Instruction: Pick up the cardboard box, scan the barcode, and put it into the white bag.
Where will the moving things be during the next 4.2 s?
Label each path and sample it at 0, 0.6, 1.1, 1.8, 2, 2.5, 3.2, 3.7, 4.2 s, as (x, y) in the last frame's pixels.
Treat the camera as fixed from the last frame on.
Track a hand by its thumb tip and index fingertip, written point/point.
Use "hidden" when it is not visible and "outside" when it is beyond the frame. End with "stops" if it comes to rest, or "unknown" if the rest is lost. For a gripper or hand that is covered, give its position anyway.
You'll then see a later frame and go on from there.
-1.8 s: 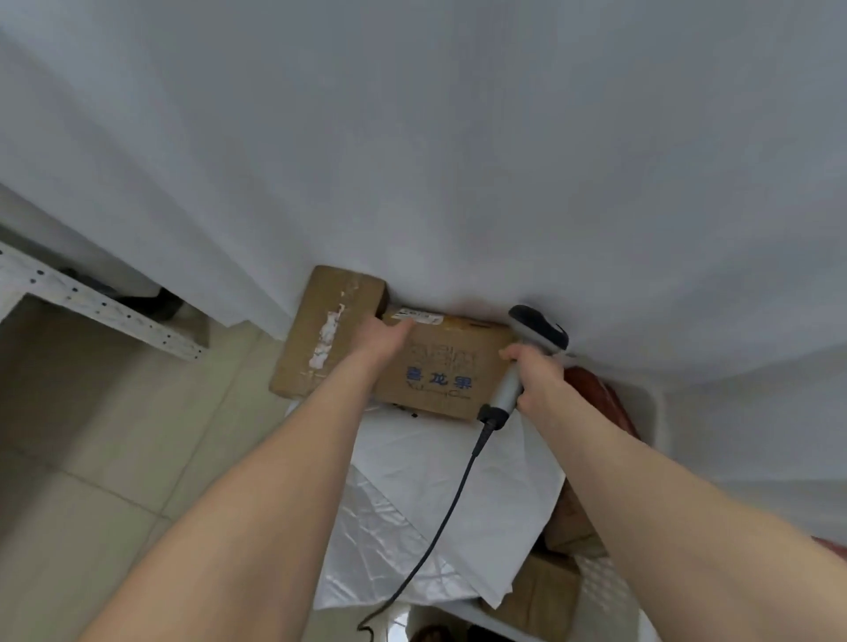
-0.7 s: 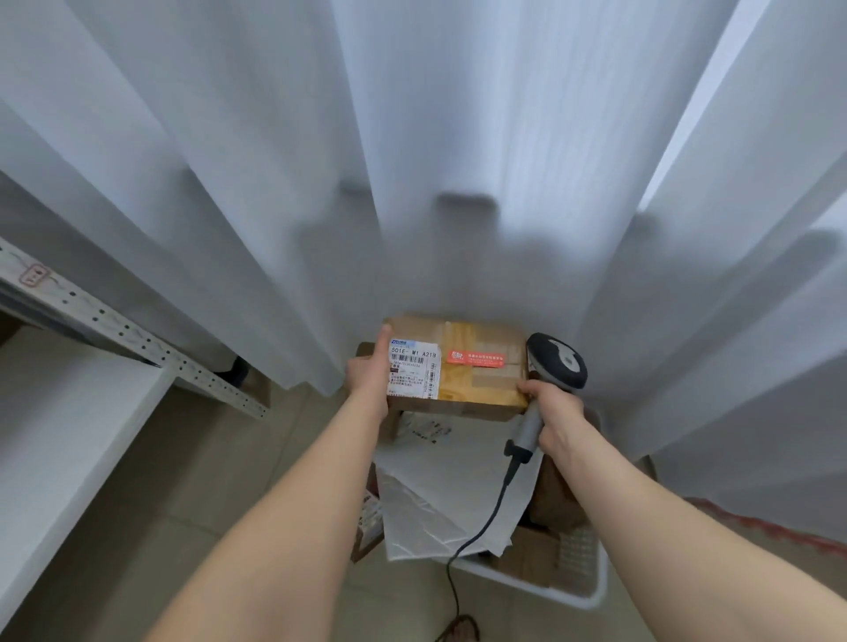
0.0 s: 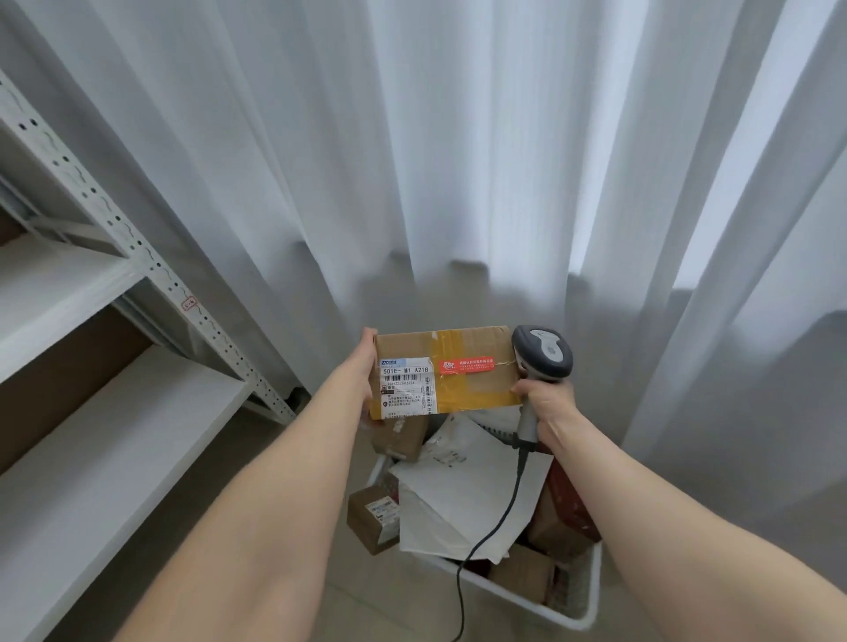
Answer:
grey corded barcode scanner: (539, 377) (472, 391) (426, 418) (421, 425) (416, 428) (416, 426) (410, 429) (401, 436) (390, 442)
cardboard box with yellow tape: (445, 372) (409, 375) (402, 359) (405, 351) (407, 349) (404, 346) (399, 350) (390, 354) (384, 353)
left hand: (377, 328)/(399, 359) (347, 341)/(377, 372) (334, 332)/(366, 366) (336, 325)/(368, 357) (337, 324)/(369, 356) (333, 323)/(368, 353) (330, 326)/(363, 355) (321, 330)/(354, 359) (316, 329)/(352, 357)
right hand: (511, 396)/(513, 376) (451, 409)/(452, 401) (406, 434)/(404, 436) (405, 440)/(400, 448) (399, 443)/(396, 448) (396, 439)/(393, 443) (392, 443)/(389, 449) (385, 452)/(380, 454) (375, 457)/(371, 461)

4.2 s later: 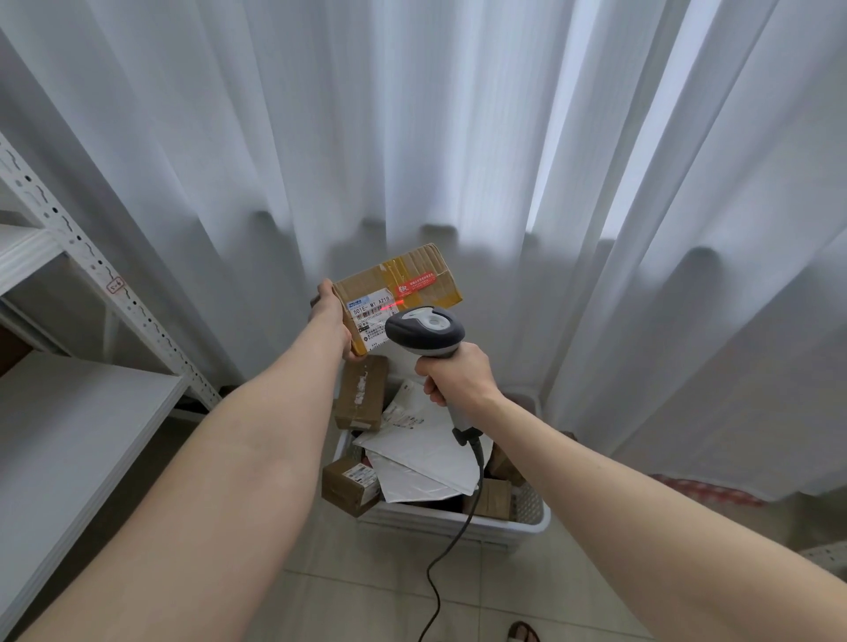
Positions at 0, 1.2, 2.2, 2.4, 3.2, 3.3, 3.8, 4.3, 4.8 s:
grey corded barcode scanner: (437, 355) (493, 387) outside outside outside outside outside outside outside
cardboard box with yellow tape: (396, 297) (446, 441) hidden hidden outside outside outside outside outside
left hand: (330, 279)/(359, 307) (334, 347)/(362, 384) outside unknown
right hand: (424, 370)/(422, 373) (461, 391)/(475, 384) outside outside outside outside outside outside outside

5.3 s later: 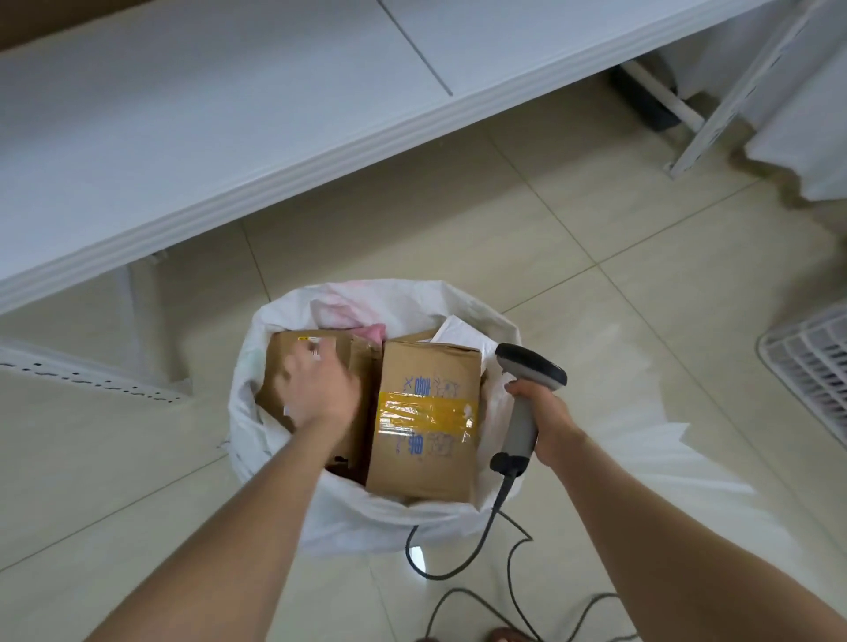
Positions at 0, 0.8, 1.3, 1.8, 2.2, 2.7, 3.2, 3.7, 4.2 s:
grey corded barcode scanner: (527, 394) (544, 331) (529, 318) (526, 366) (443, 359) (415, 381) (443, 414) (421, 384) outside
cardboard box with yellow tape: (425, 420) (425, 420) (425, 420) (425, 420) (356, 368) (329, 377) (338, 382) stops
white woven bag: (375, 413) (366, 358) (299, 345) (349, 369) (355, 353) stops
left hand: (350, 369)/(327, 339) (181, 315)/(195, 316) (50, 338)/(74, 322) (178, 396)/(144, 379) (396, 422)/(416, 367) (359, 407)/(377, 374) (339, 413)/(339, 360) (305, 412)/(290, 395) (532, 240)/(483, 192)
right hand: (506, 391)/(508, 389) (517, 333)/(526, 334) (500, 314)/(512, 316) (497, 366)/(511, 372) (420, 370)/(429, 365) (392, 392)/(399, 383) (419, 426)/(430, 422) (389, 398)/(403, 391) (755, 314)/(833, 296)

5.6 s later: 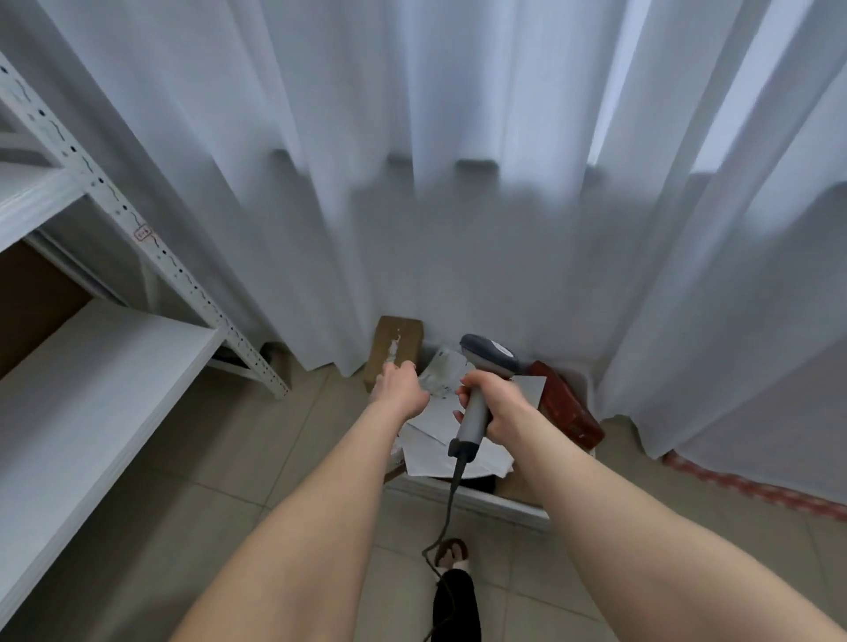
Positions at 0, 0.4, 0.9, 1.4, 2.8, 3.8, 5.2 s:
grey corded barcode scanner: (482, 384) (447, 341) (422, 361) (458, 346) (626, 273) (604, 247) (422, 421)
long cardboard box with torn label: (394, 351) (394, 351) (397, 355) (420, 333) (529, 261) (512, 275) (315, 405)
left hand: (422, 392)/(409, 368) (397, 357)/(387, 351) (390, 369)/(373, 372) (413, 334)/(391, 337) (527, 259)/(499, 271) (514, 304)/(480, 291) (307, 447)/(285, 446)
right hand: (461, 387)/(461, 384) (429, 348)/(430, 347) (410, 365)/(408, 363) (440, 346)/(439, 350) (587, 251)/(578, 269) (575, 253)/(565, 251) (383, 449)/(401, 416)

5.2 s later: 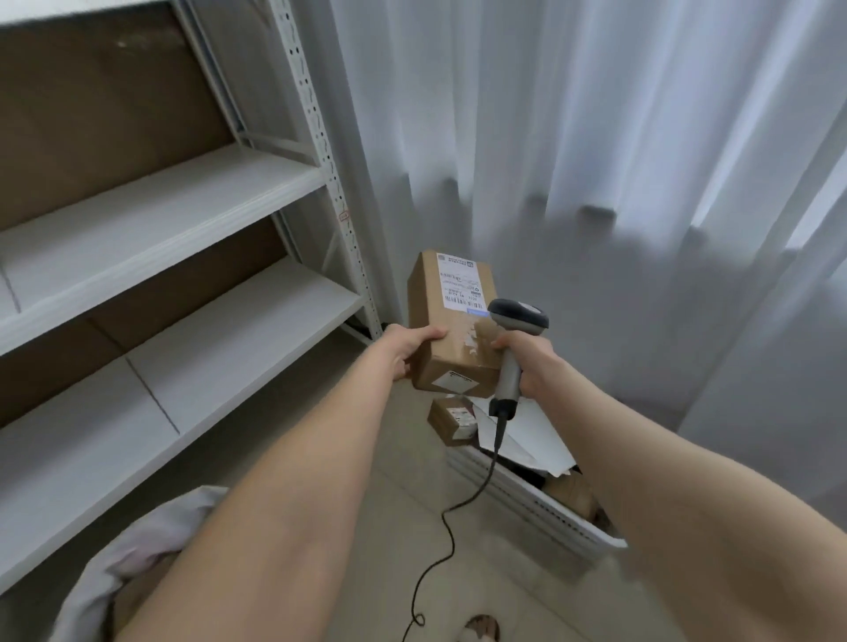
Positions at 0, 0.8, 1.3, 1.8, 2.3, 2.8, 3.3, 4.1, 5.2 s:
grey corded barcode scanner: (513, 344) (179, 510) (119, 577) (137, 564) (102, 597) outside (69, 611) (180, 487) (516, 389)
long cardboard box with torn label: (453, 322) (80, 515) (42, 611) (89, 590) (51, 633) outside outside hidden hidden
white woven bag: (139, 563) (139, 563) (139, 563) (139, 563) (153, 593) (142, 600) (196, 505) stops
left hand: (450, 332)/(431, 338) (64, 571)/(66, 554) (8, 618)/(23, 627) (66, 617)/(88, 624) outside outside outside/(5, 641) (140, 466)/(157, 448) (470, 380)/(463, 371)
right hand: (488, 348)/(501, 341) (144, 533)/(170, 516) (81, 593)/(107, 587) (102, 576)/(126, 576) (73, 623)/(91, 607) outside (56, 635)/(56, 630) (163, 495)/(163, 495) (501, 382)/(503, 384)

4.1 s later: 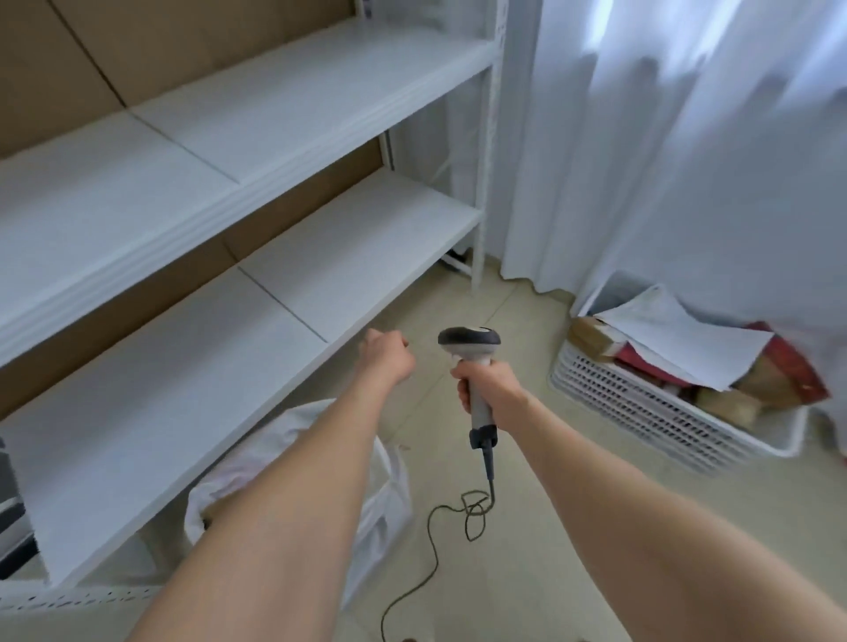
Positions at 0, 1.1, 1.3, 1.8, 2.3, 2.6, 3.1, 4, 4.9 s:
grey corded barcode scanner: (475, 371) (741, 293) (704, 303) (646, 323) (697, 264) (773, 209) outside outside outside
small cardboard box with white label: (596, 338) (596, 338) (596, 338) (593, 337) (645, 260) (715, 197) (794, 174) (781, 178) (745, 181)
left hand: (402, 354)/(402, 340) (680, 286)/(659, 279) (650, 307)/(628, 305) (609, 338)/(577, 350) (648, 265)/(637, 265) (724, 203)/(702, 206) (817, 187)/(770, 178) (806, 195)/(765, 189) (761, 174)/(738, 185)
right hand: (454, 379)/(461, 378) (724, 286)/(722, 289) (688, 299)/(688, 301) (633, 322)/(634, 323) (682, 257)/(685, 260) (752, 206)/(760, 205) outside outside (846, 161)/(833, 171)

